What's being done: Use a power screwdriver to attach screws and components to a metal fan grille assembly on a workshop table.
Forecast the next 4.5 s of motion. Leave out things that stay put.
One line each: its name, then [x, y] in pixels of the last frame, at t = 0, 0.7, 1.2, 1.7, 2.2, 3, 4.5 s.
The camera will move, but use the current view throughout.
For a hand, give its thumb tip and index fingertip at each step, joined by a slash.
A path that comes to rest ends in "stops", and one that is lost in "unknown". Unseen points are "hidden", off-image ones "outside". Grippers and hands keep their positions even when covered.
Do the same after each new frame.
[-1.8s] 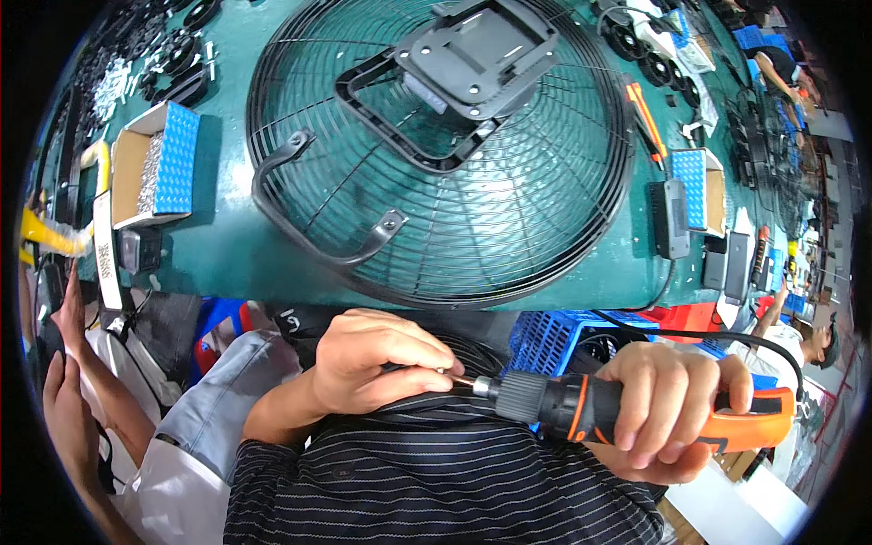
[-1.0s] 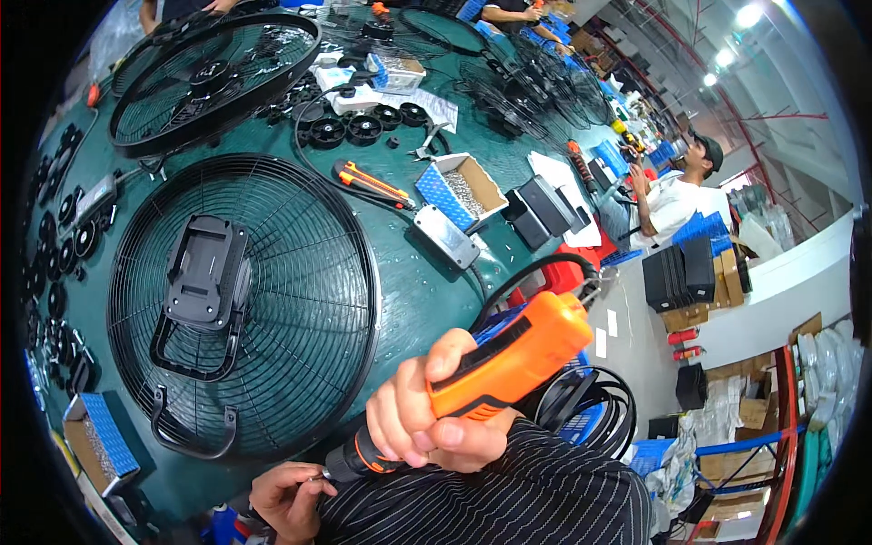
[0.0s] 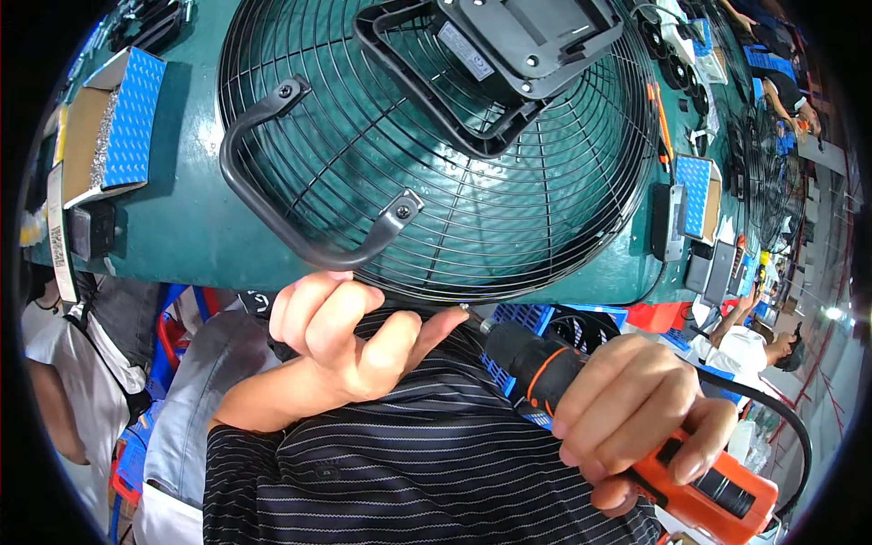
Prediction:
orange and black power screwdriver: [634, 436] [587, 443] [586, 432] [599, 412] [576, 410] [625, 422] [700, 328]
black fan grille assembly with handle: [436, 123] [436, 123] [436, 123] [436, 123] [436, 123] [443, 126] [451, 101]
left hand: [453, 311]/[409, 315] [402, 307]/[341, 270] [380, 299]/[349, 201] [383, 299]/[353, 223] [386, 298]/[350, 229] [343, 280]/[330, 189] [113, 142]/[114, 137]
right hand: [582, 494]/[691, 471] [526, 490]/[611, 499] [546, 491]/[578, 503] [581, 496]/[597, 495] [583, 509]/[577, 531] [612, 502]/[628, 521] [699, 299]/[729, 283]

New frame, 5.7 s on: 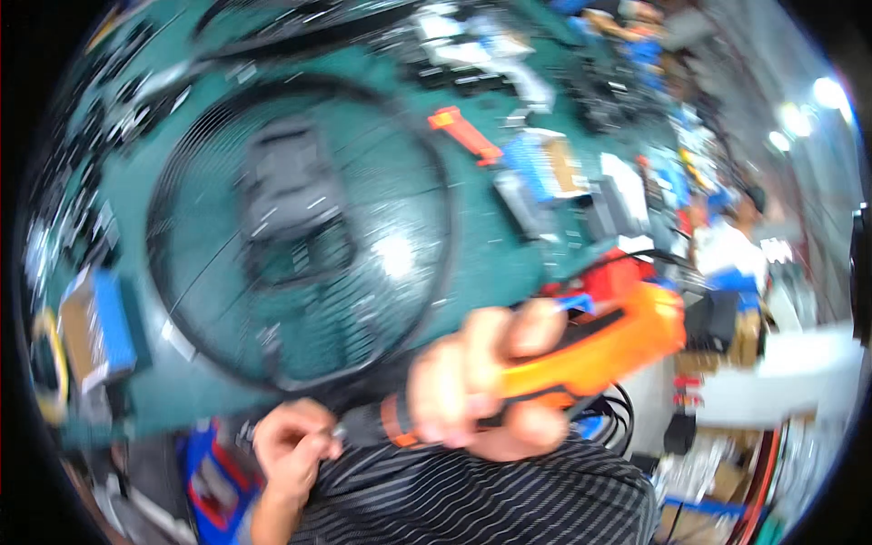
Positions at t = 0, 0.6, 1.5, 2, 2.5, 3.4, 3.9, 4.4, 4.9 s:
orange and black power screwdriver: [525, 377] [538, 359] [367, 440] [337, 440] [403, 408] [438, 354] [418, 411] [348, 420] [348, 392]
left hand: [321, 436]/[316, 432] [331, 430]/[329, 427] [341, 399]/[307, 427] [332, 400]/[303, 428] [170, 384]/[155, 379] [101, 333]/[99, 333] [272, 433]/[276, 419] [268, 431]/[273, 418] [273, 446]/[271, 429]
right hand: [553, 426]/[540, 334] [523, 404]/[521, 316] [382, 507]/[352, 459] [349, 502]/[313, 473] [446, 479]/[396, 467] [487, 385]/[435, 297] [556, 424]/[519, 315] [502, 427]/[418, 342] [421, 392]/[360, 258]

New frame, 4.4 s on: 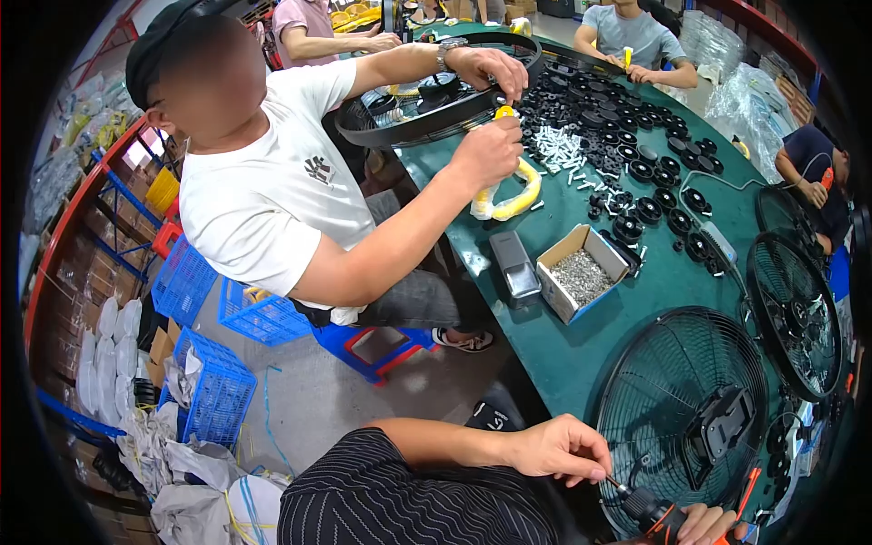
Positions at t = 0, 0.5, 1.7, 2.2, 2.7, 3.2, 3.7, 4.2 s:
orange and black power screwdriver: [688, 527] [691, 521] [685, 431] [692, 502] [687, 518] [691, 525] [702, 527] [725, 524]
small silver screw: [606, 477] [586, 475] hidden hidden hidden hidden hidden [579, 434]
left hand: [597, 474]/[603, 475] [576, 477]/[594, 475] [571, 346]/[584, 325] [556, 344]/[562, 332] [554, 325]/[552, 321] [550, 335]/[548, 331] [576, 365]/[573, 359] [574, 431]/[585, 422]
right hand: outside/[746, 526] [731, 537]/[753, 499] [695, 441]/[730, 420] [646, 480]/[703, 462] [660, 488]/[697, 471] [666, 517]/[705, 498] [681, 526]/[721, 503] [717, 504]/[742, 483]

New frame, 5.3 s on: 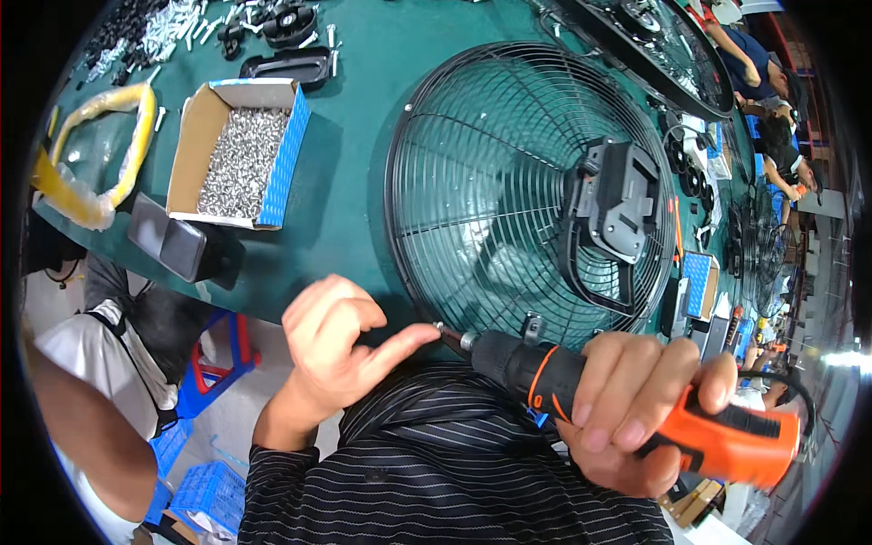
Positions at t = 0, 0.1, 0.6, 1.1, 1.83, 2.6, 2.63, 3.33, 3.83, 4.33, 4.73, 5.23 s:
orange and black power screwdriver: [634, 406] [609, 399] [531, 335] [478, 290] [451, 288] [413, 291] [412, 292] [432, 308] [457, 319] [450, 303] [450, 254] [478, 217]
small silver screw: [439, 326] [418, 299] [384, 254] [364, 247] [362, 267] [360, 273] [361, 274] [371, 277] [376, 280] [369, 274] [369, 276] [376, 279]
left hand: [426, 336]/[378, 326] [417, 322]/[358, 316] [403, 300]/[343, 303] [399, 298]/[340, 302] [405, 298]/[344, 300] [410, 301]/[399, 283] [410, 301]/[400, 284] [416, 297]/[407, 287] stops
right hand: [666, 473]/[732, 372] [622, 487]/[708, 388] [526, 429]/[635, 296] [483, 370]/[580, 201] [452, 325]/[514, 180] [391, 366]/[445, 169] [388, 374]/[444, 178] [421, 385]/[484, 209] [455, 389]/[534, 231] [439, 370]/[523, 184] [479, 219]/[456, 95] [494, 112]/[465, 41]

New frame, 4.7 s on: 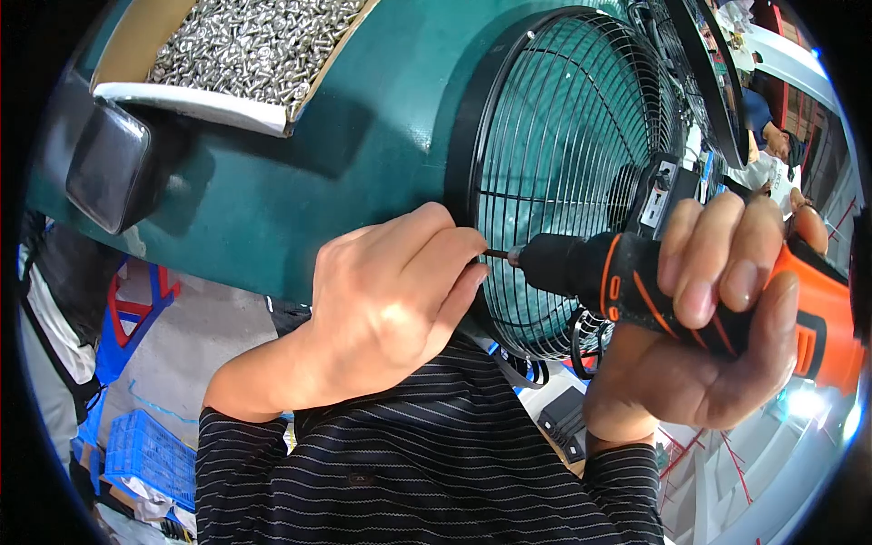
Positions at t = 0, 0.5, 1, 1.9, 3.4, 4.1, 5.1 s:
orange and black power screwdriver: [695, 294] [691, 243] [708, 292] [686, 331] [697, 420] [655, 299] [672, 297]
small silver screw: [481, 253] [481, 255] [489, 257] [457, 253] hidden hidden hidden
left hand: [467, 269]/[472, 250] [466, 271]/[473, 251] [477, 271]/[480, 251] [460, 291]/[483, 184] [400, 175]/[415, 101] [545, 383]/[583, 353] [542, 339]/[570, 329]
right hand: [801, 328]/[804, 197] [811, 234]/[781, 113] [793, 368]/[821, 223] [729, 403]/[791, 307] [688, 394]/[701, 377] [639, 292]/[647, 301] [656, 293]/[665, 301]

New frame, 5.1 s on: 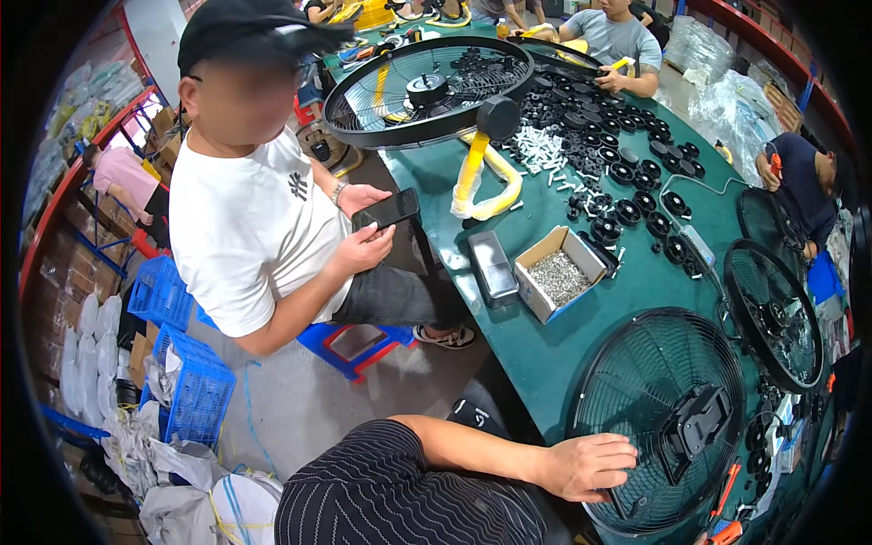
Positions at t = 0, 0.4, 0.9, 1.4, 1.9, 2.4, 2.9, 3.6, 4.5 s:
orange and black power screwdriver: [722, 533] [716, 517] [697, 534] [682, 542] [697, 542] [697, 542] [697, 542] [697, 542] hidden
black fan grille assembly with handle: [658, 420] [658, 420] [658, 420] [658, 420] [663, 421] [664, 422] [683, 424] [692, 444] [692, 455]
left hand: [597, 498]/[618, 476] [595, 496]/[619, 477] [600, 488]/[617, 467] [594, 477]/[614, 463] [594, 486]/[629, 467] [576, 390]/[578, 363] [668, 335]/[682, 358] [706, 492]/[739, 400] [663, 529]/[715, 454]
right hand: [708, 530]/outside [708, 505]/[723, 506] [681, 514]/[702, 526] [659, 526]/[691, 532] [601, 503]/[646, 493] [652, 498]/[650, 511] [700, 535]/[709, 523] outside outside

